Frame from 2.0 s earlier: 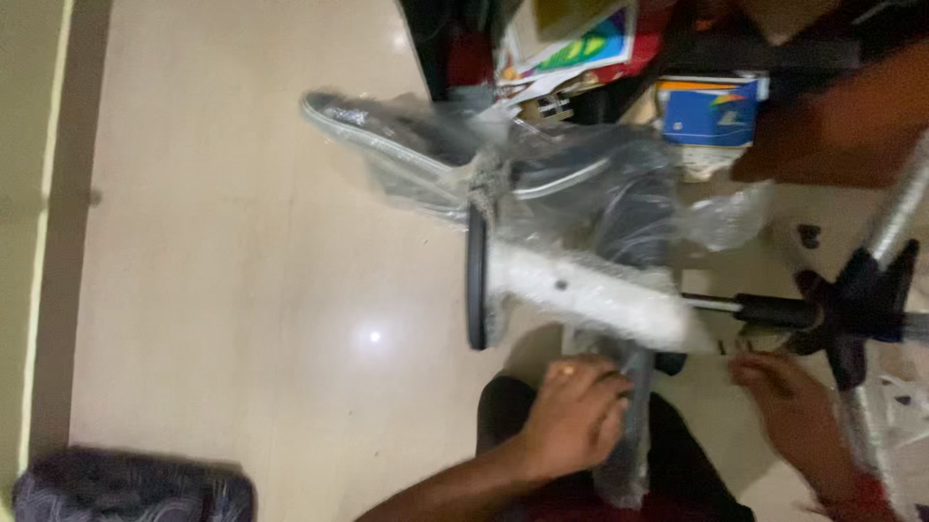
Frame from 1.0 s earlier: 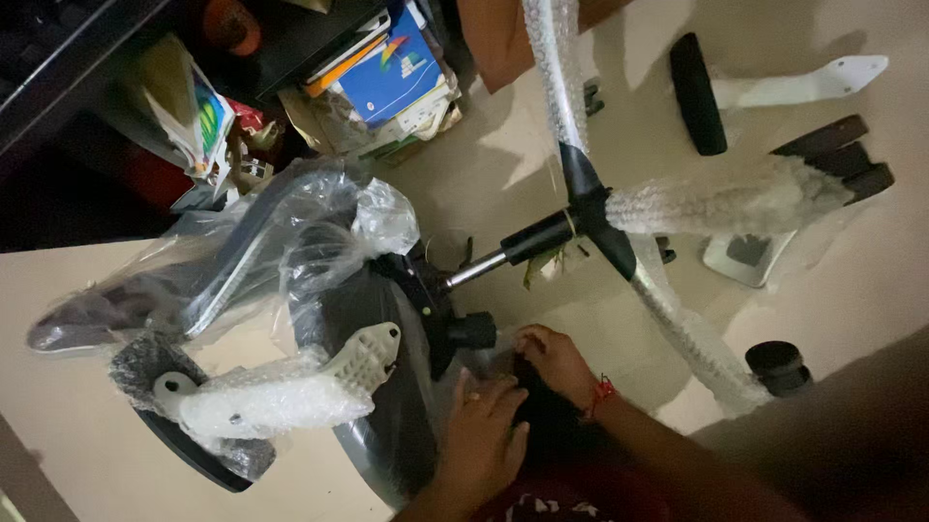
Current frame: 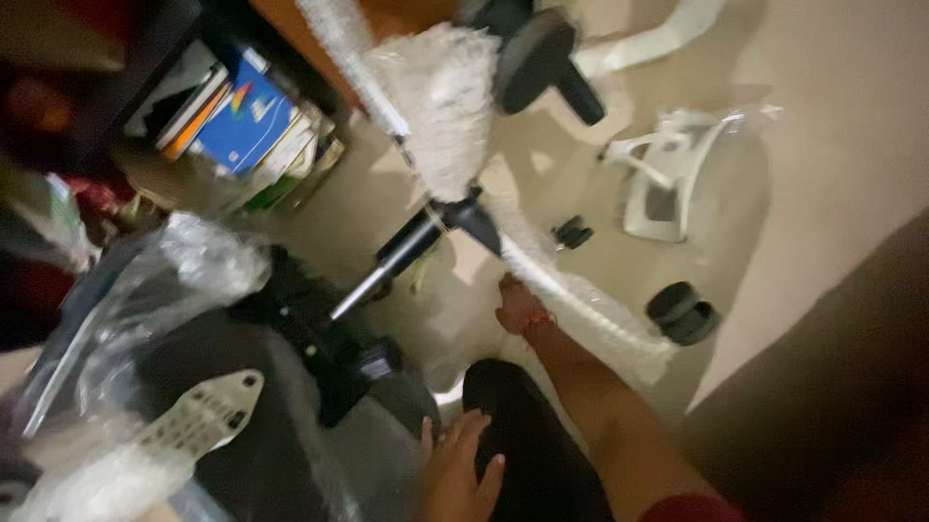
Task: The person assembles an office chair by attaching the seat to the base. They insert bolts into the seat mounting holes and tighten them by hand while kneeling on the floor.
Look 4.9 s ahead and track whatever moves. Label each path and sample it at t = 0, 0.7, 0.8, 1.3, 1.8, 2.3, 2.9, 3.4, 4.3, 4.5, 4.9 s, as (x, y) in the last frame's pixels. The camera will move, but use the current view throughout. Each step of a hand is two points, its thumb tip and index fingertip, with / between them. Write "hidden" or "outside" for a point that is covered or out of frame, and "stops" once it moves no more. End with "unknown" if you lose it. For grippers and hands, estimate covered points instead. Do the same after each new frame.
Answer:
white plastic-wrapped headrest: (665, 174) (665, 174) (665, 174) (674, 178) (719, 166) (698, 181) (693, 192) stops
black Allen key: hidden hidden hidden hidden hidden (526, 229) (526, 229) (526, 229) (530, 210) (538, 196) (610, 221)
left hand: (498, 453)/(485, 411) (561, 431)/(548, 394) (563, 446)/(549, 406) (601, 399)/(596, 371) (558, 360)/(561, 350) (491, 265)/(481, 257) (491, 269)/(480, 260) (517, 290)/(505, 273) (535, 298)/(523, 276) (544, 307)/(530, 283) (526, 315)/(514, 290)
right hand: (499, 307)/(504, 275) (641, 331)/(650, 316) (641, 319)/(650, 306) (635, 237)/(650, 238) (714, 213)/(715, 213) (686, 241)/(715, 231) (556, 234)/(557, 232) (539, 233)/(540, 236) (517, 249)/(532, 238) (531, 229)/(538, 231) (600, 249)/(595, 252)

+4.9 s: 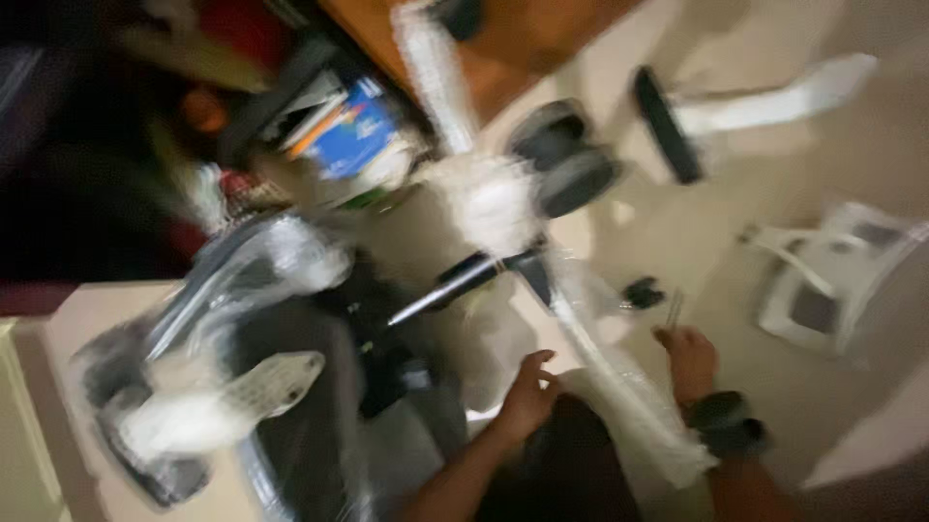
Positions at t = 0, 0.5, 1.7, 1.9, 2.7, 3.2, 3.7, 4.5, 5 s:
black Allen key: (674, 310) (507, 428) (325, 415) (311, 392) (296, 388) (294, 389) (289, 397) (298, 411) (285, 408)
bubble-wrapped white armrest with black pad: (196, 416) (196, 416) (217, 414) (232, 407) (226, 412) (227, 410) (238, 412) (231, 419) (227, 420)
left hand: (558, 383)/(553, 353) (505, 463)/(510, 445) (276, 435)/(214, 400) (287, 428)/(231, 377) (275, 430)/(241, 377) (275, 427)/(240, 374) (298, 418)/(285, 387) (296, 419)/(280, 392) (297, 420)/(277, 394)
right hand: (663, 330)/(659, 330) (531, 439)/(520, 441) (385, 400)/(384, 393) (370, 382)/(367, 373) (356, 379)/(352, 368) (361, 383)/(351, 372) (350, 410)/(341, 376) (348, 402)/(347, 384) (332, 378)/(334, 336)

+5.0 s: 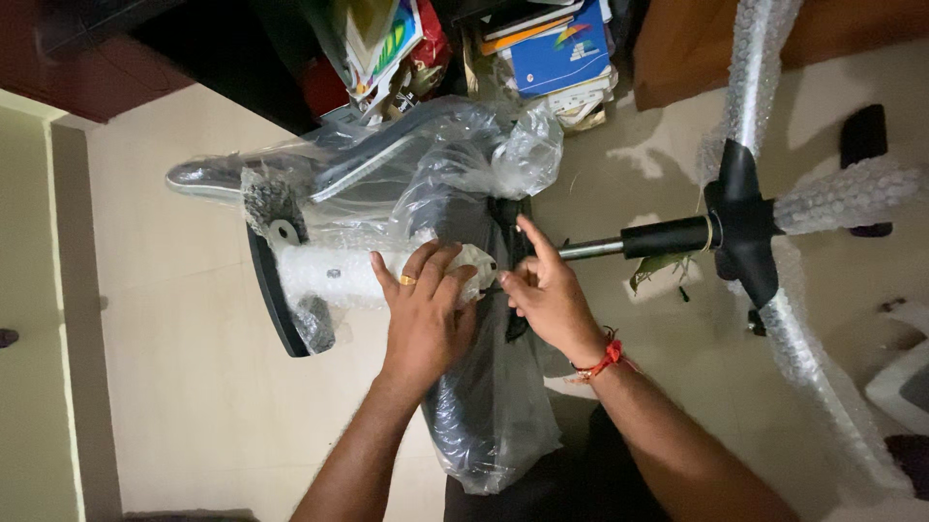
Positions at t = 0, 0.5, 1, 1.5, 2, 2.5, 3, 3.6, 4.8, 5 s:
black Allen key: (498, 287) (501, 285) (504, 280) (504, 280) (517, 292) (492, 283) (496, 288) (509, 290) (508, 304) (501, 286)
left hand: (468, 305)/(469, 269) (470, 304)/(469, 267) (453, 308)/(410, 232) (414, 308)/(404, 228) (379, 286)/(387, 239) (379, 287)/(389, 241) (378, 288)/(387, 245) (438, 328)/(453, 253) (488, 288)/(482, 288) (485, 286)/(502, 276)
right hand: (501, 276)/(510, 235) (507, 291)/(514, 283) (504, 290)/(506, 273) (519, 284)/(510, 283) (518, 290)/(500, 275) (499, 284)/(501, 274) (505, 293)/(502, 267) (506, 287)/(515, 292) (513, 304)/(505, 296) (510, 292)/(510, 290)

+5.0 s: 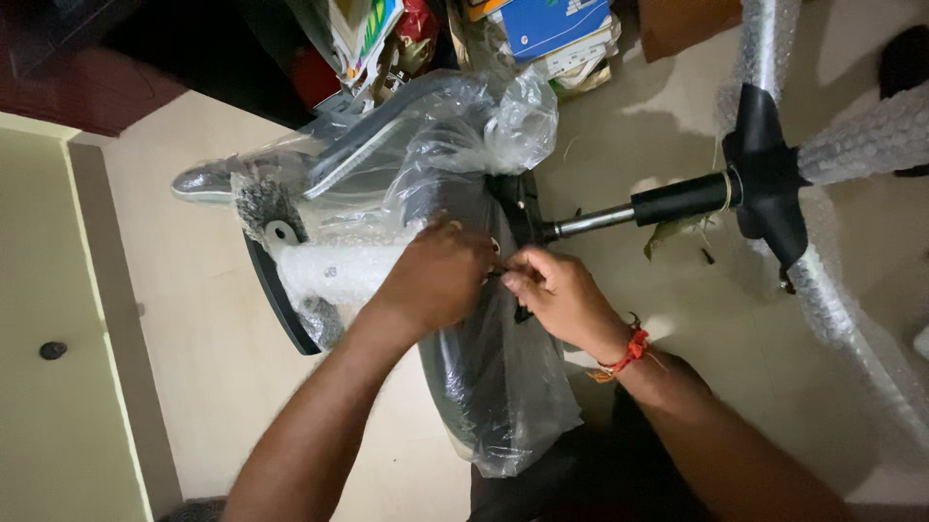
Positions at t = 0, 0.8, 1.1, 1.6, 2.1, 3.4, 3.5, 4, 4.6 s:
bubble-wrapped white armrest with black pad: (363, 271) (359, 273) (356, 271) (353, 275) (360, 275) (356, 275) (352, 279) (348, 274) (343, 277)
left hand: (480, 277)/(497, 264) (471, 270)/(468, 266) (467, 270)/(468, 263) (467, 267)/(469, 260) (466, 264)/(466, 246) (464, 265)/(463, 257) (464, 268)/(460, 257) (467, 281)/(464, 267) (459, 297)/(462, 275)
right hand: (508, 278)/(510, 276) (512, 279)/(520, 282) (508, 277)/(503, 268) (510, 277)/(502, 275) (502, 258)/(508, 221) (502, 271)/(501, 273) (503, 261)/(505, 263) (503, 267)/(497, 244) (500, 273)/(496, 261)

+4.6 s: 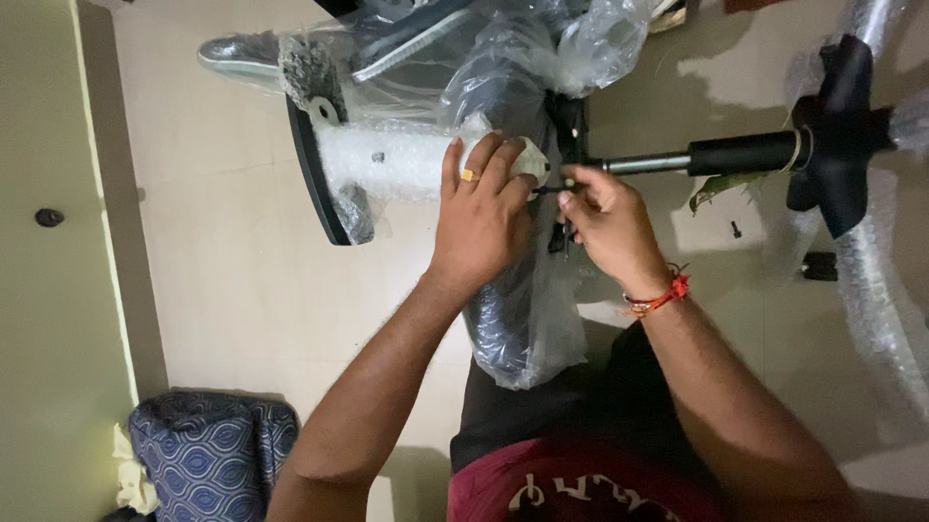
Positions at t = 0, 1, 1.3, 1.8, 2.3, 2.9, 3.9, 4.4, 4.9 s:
bubble-wrapped white armrest with black pad: (406, 161) (408, 169) (406, 168) (420, 160) (423, 159) (422, 149) (430, 154) (419, 156) (416, 163)
left hand: (520, 206)/(529, 183) (521, 212)/(529, 188) (518, 211)/(528, 184) (456, 204)/(436, 112) (440, 201)/(459, 129) (432, 187)/(455, 133) (438, 189)/(454, 135) (432, 187)/(448, 140) (471, 223)/(490, 127)
right hand: (562, 195)/(558, 183) (565, 183)/(575, 153) (563, 199)/(559, 194) (559, 190)/(558, 208) (562, 184)/(557, 204) (562, 187)/(553, 179) (558, 182)/(546, 196) (567, 185)/(549, 190) (569, 195)/(554, 194)

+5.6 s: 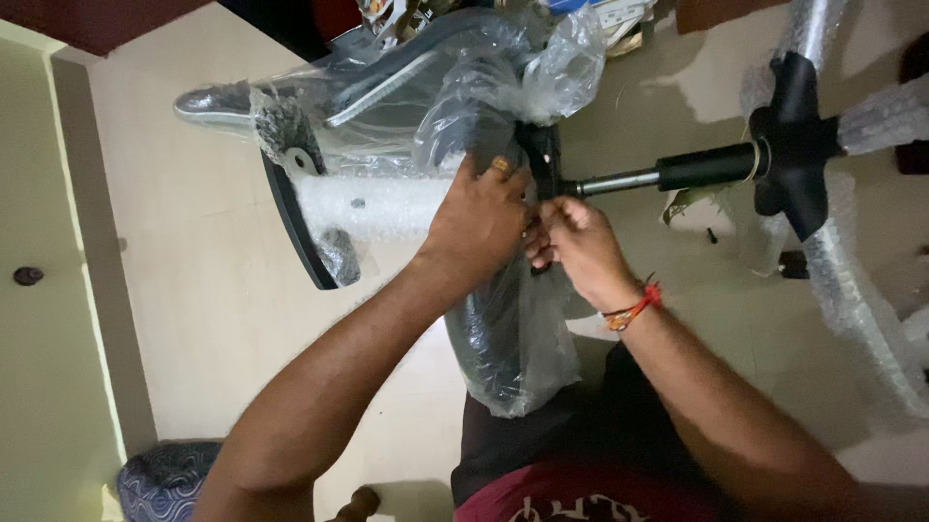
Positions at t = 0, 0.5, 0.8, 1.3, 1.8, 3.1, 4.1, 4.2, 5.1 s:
black Allen key: (534, 216) (534, 218) (539, 216) (548, 240) (550, 215) stops
right hand: (547, 207)/(539, 221) (549, 195)/(549, 198) (548, 216)/(543, 199) (545, 220)/(542, 229) (548, 228)/(544, 228) (579, 206)/(584, 207) (575, 213)/(584, 203) (574, 213)/(583, 186) (577, 213)/(567, 207)

